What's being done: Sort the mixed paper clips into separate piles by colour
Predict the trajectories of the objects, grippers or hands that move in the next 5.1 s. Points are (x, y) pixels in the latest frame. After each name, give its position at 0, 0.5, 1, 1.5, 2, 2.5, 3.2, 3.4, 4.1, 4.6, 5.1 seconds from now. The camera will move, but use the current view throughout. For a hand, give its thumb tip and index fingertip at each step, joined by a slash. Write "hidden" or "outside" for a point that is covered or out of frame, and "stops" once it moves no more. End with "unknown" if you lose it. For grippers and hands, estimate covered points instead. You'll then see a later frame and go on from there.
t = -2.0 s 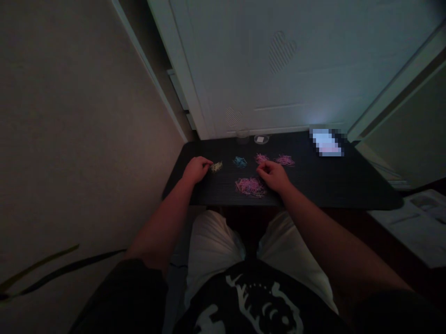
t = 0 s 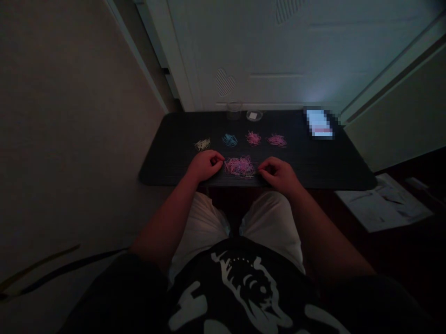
yellow paper clip: hidden (252, 173) (258, 162) (238, 145) (238, 148) stops
pink paper clip: hidden (254, 173) (259, 162) (239, 145) (240, 148) (238, 148) (241, 146) (240, 147) (242, 147) (241, 148) (240, 150)
left hand: (221, 163)/(223, 161) (221, 163)/(223, 161) (223, 158)/(224, 155) (236, 149)/(238, 145) (238, 149)/(237, 149) (235, 148)/(235, 149) (236, 149)/(235, 150) (236, 149)/(235, 150) (233, 149)/(232, 152) (235, 149)/(234, 152) (237, 153)/(236, 153)
right hand: (261, 172)/(260, 171) (258, 174)/(253, 174) (260, 162)/(260, 162) (240, 146)/(239, 147) (240, 149)/(240, 149) (240, 153)/(238, 149) (244, 149)/(240, 149) (241, 152)/(239, 149) (244, 147)/(244, 149) (243, 150)/(243, 151) (241, 151)/(242, 153)

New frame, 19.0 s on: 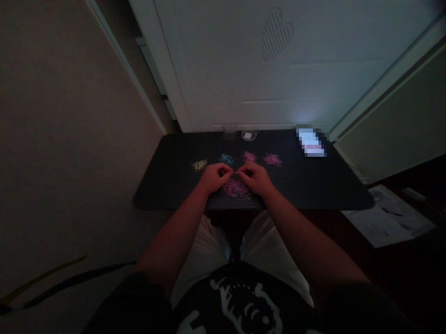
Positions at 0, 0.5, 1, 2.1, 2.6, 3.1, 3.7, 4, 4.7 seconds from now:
yellow paper clip: (233, 172) (233, 171) (232, 173) (199, 162) (198, 164) hidden hidden hidden hidden
pink paper clip: (236, 172) (237, 171) (235, 173) (245, 166) (246, 163) hidden hidden hidden hidden
left hand: (232, 175)/(232, 173) (232, 174)/(232, 175) (232, 175)/(231, 176) (199, 164)/(199, 164) (196, 165)/(197, 164) (189, 165)/(193, 162) (191, 167)/(192, 166) stops
right hand: (238, 174)/(238, 176) (239, 174)/(238, 175) (236, 175)/(236, 176) (244, 169)/(245, 172) (245, 167)/(247, 171) (255, 182)/(252, 182) (253, 200)/(251, 199) stops

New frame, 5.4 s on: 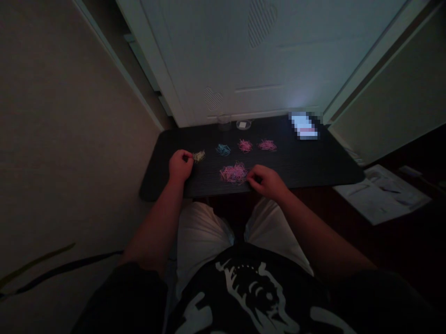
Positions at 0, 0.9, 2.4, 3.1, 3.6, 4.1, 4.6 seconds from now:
blue paper clip: (248, 177) (237, 153) (236, 155) stops
left hand: (189, 158)/(191, 158) (233, 158)/(235, 152) (233, 157)/(233, 158) (233, 158)/(232, 159) stops
right hand: (250, 180)/(249, 182) (237, 154)/(237, 155) (238, 158)/(239, 158) stops

